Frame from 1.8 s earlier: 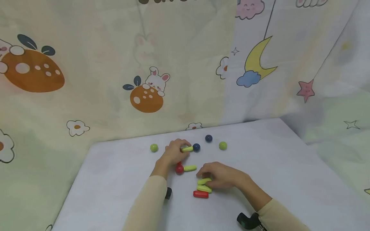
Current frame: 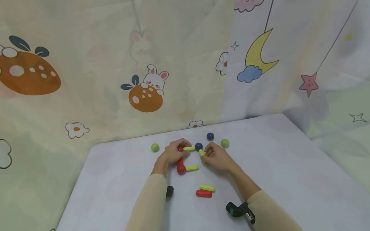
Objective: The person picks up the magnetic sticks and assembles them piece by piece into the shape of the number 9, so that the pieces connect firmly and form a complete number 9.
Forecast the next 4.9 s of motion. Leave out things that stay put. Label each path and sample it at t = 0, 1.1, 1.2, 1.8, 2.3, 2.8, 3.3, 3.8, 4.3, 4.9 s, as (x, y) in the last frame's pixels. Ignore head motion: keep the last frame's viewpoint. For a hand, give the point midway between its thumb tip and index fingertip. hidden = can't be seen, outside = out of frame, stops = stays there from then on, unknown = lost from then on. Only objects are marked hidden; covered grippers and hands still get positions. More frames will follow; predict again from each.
dark blue magnetic ball: (210, 136) (210, 136) (210, 136) (210, 136) (209, 139) (208, 141) (210, 149) (210, 152) (209, 156) (205, 162)
left hand: (191, 149) (191, 149) (190, 148) (190, 147) (190, 146) (191, 146) (189, 145) (190, 154) (191, 163) (191, 167)
right hand: (206, 156) (202, 156) (201, 156) (205, 143) (206, 141) (208, 145) (209, 153) (210, 154) (209, 159) (205, 165)

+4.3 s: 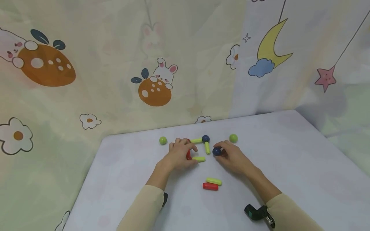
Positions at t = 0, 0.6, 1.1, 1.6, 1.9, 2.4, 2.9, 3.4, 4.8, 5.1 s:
dark blue magnetic ball: (217, 151) (213, 158) (210, 158) stops
left hand: (199, 158) (198, 162) (199, 161) (198, 161) (198, 162) (198, 162) (198, 162) (199, 163) (192, 156) (191, 154)
right hand: (217, 154) (213, 160) (210, 161) (209, 157) (210, 149) stops

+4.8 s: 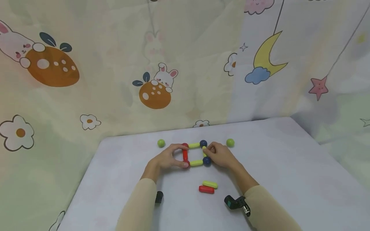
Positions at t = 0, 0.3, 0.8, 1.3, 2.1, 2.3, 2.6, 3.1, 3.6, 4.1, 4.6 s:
yellow magnetic stick: (210, 184) (210, 184) (210, 184) (210, 184) (213, 183) (212, 181) (211, 178) (208, 170) stops
right hand: (208, 152) (209, 152) (209, 164) (206, 174) (211, 185) (211, 185) (211, 181) (208, 175) (211, 168) (211, 168) (212, 164)

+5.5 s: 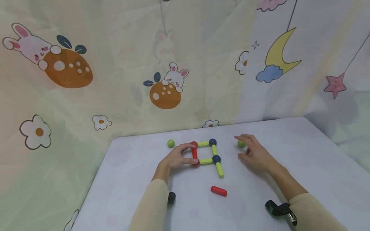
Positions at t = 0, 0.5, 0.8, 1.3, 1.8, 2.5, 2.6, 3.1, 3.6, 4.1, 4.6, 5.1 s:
green magnetic ball: (241, 143) (241, 143) (241, 144) (244, 150) (242, 156) (238, 171) (237, 172) (232, 176) (230, 182) (229, 180) stops
left hand: (198, 154) (198, 155) (198, 155) (199, 155) (201, 154) (215, 162) (217, 164) (222, 168) (223, 171) (224, 171) (223, 171) (218, 165)
right hand: (239, 147) (241, 147) (242, 148) (245, 152) (243, 157) (238, 174) (237, 175) (233, 180) (231, 184) (229, 183) stops

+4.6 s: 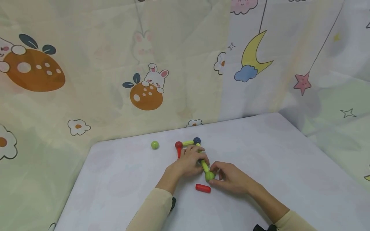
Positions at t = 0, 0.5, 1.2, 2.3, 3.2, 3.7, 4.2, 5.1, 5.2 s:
red magnetic stick: (203, 188) (203, 188) (203, 188) (203, 189) (198, 187) (196, 183) (196, 182) (195, 179) (195, 179)
left hand: (207, 168) (201, 163) (195, 172) (201, 189) (197, 190) (195, 187) (195, 186) (194, 183) (194, 183)
right hand: (211, 180) (210, 179) (205, 173) (206, 172) (206, 172) (206, 173) (204, 172) (201, 173) (200, 173)

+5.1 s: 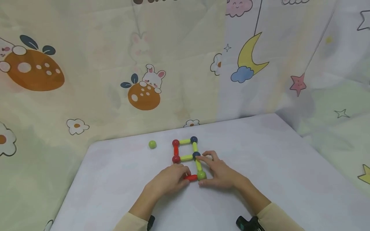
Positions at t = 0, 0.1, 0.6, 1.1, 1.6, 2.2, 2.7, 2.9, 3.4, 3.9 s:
green magnetic ball: (153, 144) (153, 144) (153, 144) (153, 144) (153, 145) (159, 155) (163, 167) (166, 170) (174, 177) (177, 178)
left hand: (190, 182) (190, 182) (177, 166) (161, 144) (156, 146) (163, 157) (166, 169) (169, 171) (175, 178) (179, 178)
right hand: (197, 172) (196, 172) (192, 180) stops

